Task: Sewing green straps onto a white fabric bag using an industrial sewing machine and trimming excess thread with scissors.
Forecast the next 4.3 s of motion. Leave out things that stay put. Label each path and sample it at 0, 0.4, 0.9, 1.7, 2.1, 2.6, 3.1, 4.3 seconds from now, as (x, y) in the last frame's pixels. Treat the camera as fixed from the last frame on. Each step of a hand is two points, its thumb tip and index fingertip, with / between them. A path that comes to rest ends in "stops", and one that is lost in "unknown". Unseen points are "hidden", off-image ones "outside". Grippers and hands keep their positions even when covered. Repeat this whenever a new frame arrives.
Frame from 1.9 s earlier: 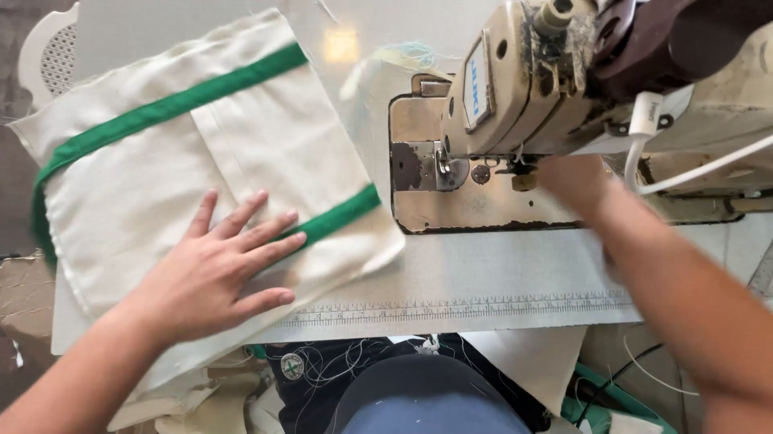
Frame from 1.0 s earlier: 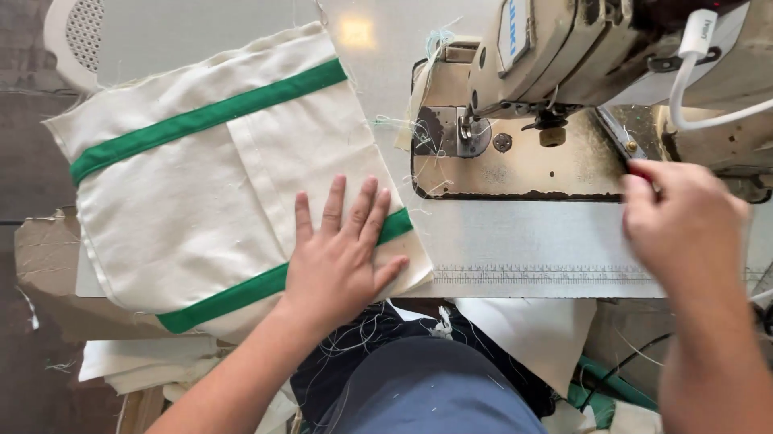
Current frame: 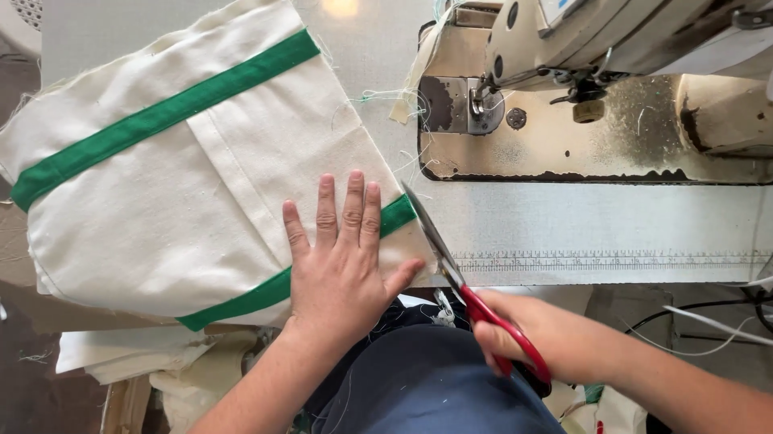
white bag with green straps: (211, 175) (221, 162) (221, 162) (246, 168) (223, 174) outside outside hidden
red-handled scissors: (465, 289) (514, 248) (642, 188) (657, 134) stops
left hand: (424, 265)/(375, 182) (453, 250)/(421, 158) unknown
right hand: (471, 332)/(482, 345) (519, 291)/(526, 311) (606, 222)/(641, 255) (472, 235)/(476, 173) (345, 259)/(326, 203) (350, 276)/(337, 209) (539, 258)/(532, 275) (412, 196)/(423, 137)

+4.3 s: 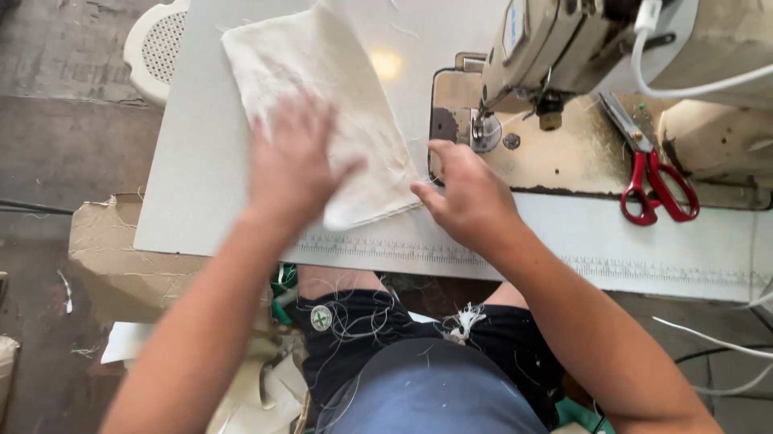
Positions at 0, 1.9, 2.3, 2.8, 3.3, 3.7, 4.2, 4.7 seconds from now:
wide white fabric panel: (324, 118) (267, 54) (396, 128) (383, 139) (257, 148) (224, 133) (241, 124) (241, 124)
narrow white fabric piece: hidden hidden hidden hidden hidden (390, 186) (433, 214) (432, 229)
left hand: (363, 164)/(330, 104) (295, 146)/(286, 125) (373, 131)/(353, 84) (351, 183)/(343, 136) (291, 168)/(255, 129) (296, 144)/(281, 109) (403, 145)/(413, 102) (393, 152)/(400, 140)
right hand: (418, 187)/(430, 144) outside (465, 185)/(460, 155) (408, 241)/(374, 200) outside/(450, 11) (410, 276)/(390, 243) (490, 267)/(482, 247) (547, 241)/(559, 201)

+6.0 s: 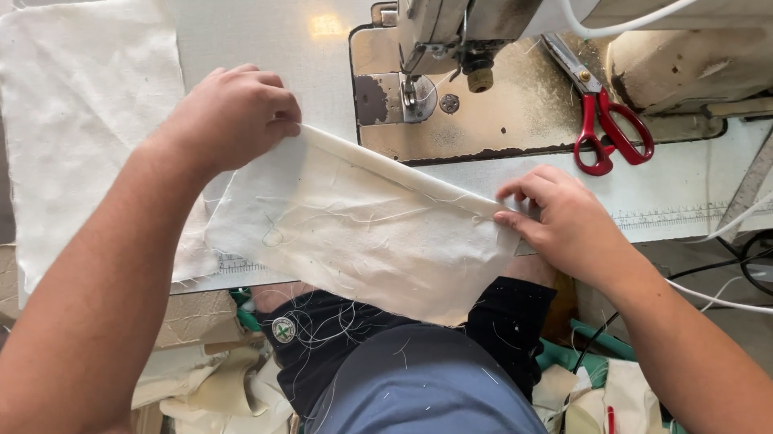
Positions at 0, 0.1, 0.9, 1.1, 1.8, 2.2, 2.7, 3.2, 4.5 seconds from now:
narrow white fabric piece: (362, 223) (364, 222) (358, 236) (352, 246) (369, 216) (374, 221) (373, 202) (374, 202) (378, 231)
left hand: (295, 125)/(295, 126) (295, 115)/(301, 123) (280, 128)/(285, 143) (329, 170)/(299, 151) (417, 187)/(406, 135) (426, 206)/(417, 139) (422, 182)/(413, 124) (424, 188)/(418, 135) (427, 350)/(397, 274)
right hand: (499, 218)/(499, 205) (502, 219)/(507, 221) (492, 250)/(490, 245) (470, 293)/(468, 294) (415, 184)/(412, 146) (422, 187)/(417, 133) (431, 164)/(418, 109) (429, 163)/(417, 105) (454, 348)/(450, 346)

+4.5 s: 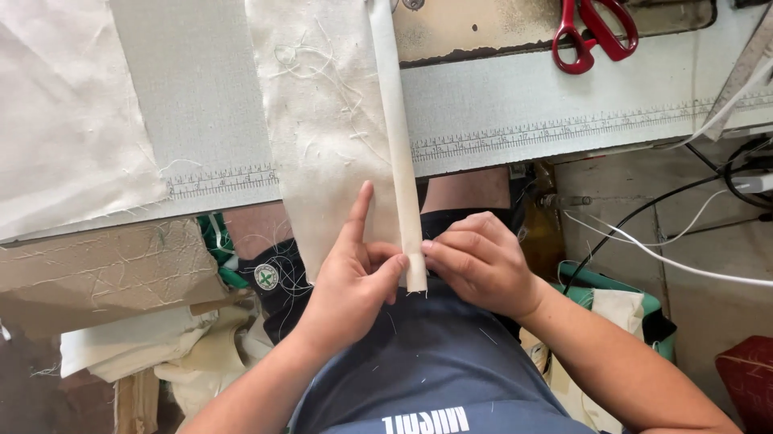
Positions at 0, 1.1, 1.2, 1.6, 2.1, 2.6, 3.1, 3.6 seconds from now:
narrow white fabric piece: (338, 133) (340, 129) (340, 135) (339, 117) (324, 57) (314, 3) outside outside
left hand: (400, 260)/(365, 187) (399, 168)/(390, 115) (404, 173)/(387, 121) (406, 170)/(394, 118) (398, 159)/(382, 102) (392, 141)/(369, 45) (384, 87)/outside (370, 19)/outside
right hand: (427, 252)/(423, 250) (421, 264)/(412, 263) (427, 264)/(418, 262) (426, 245)/(417, 241) (414, 187)/(403, 179) (417, 149)/(392, 126) (419, 105)/(386, 78) (411, 56)/(374, 18)

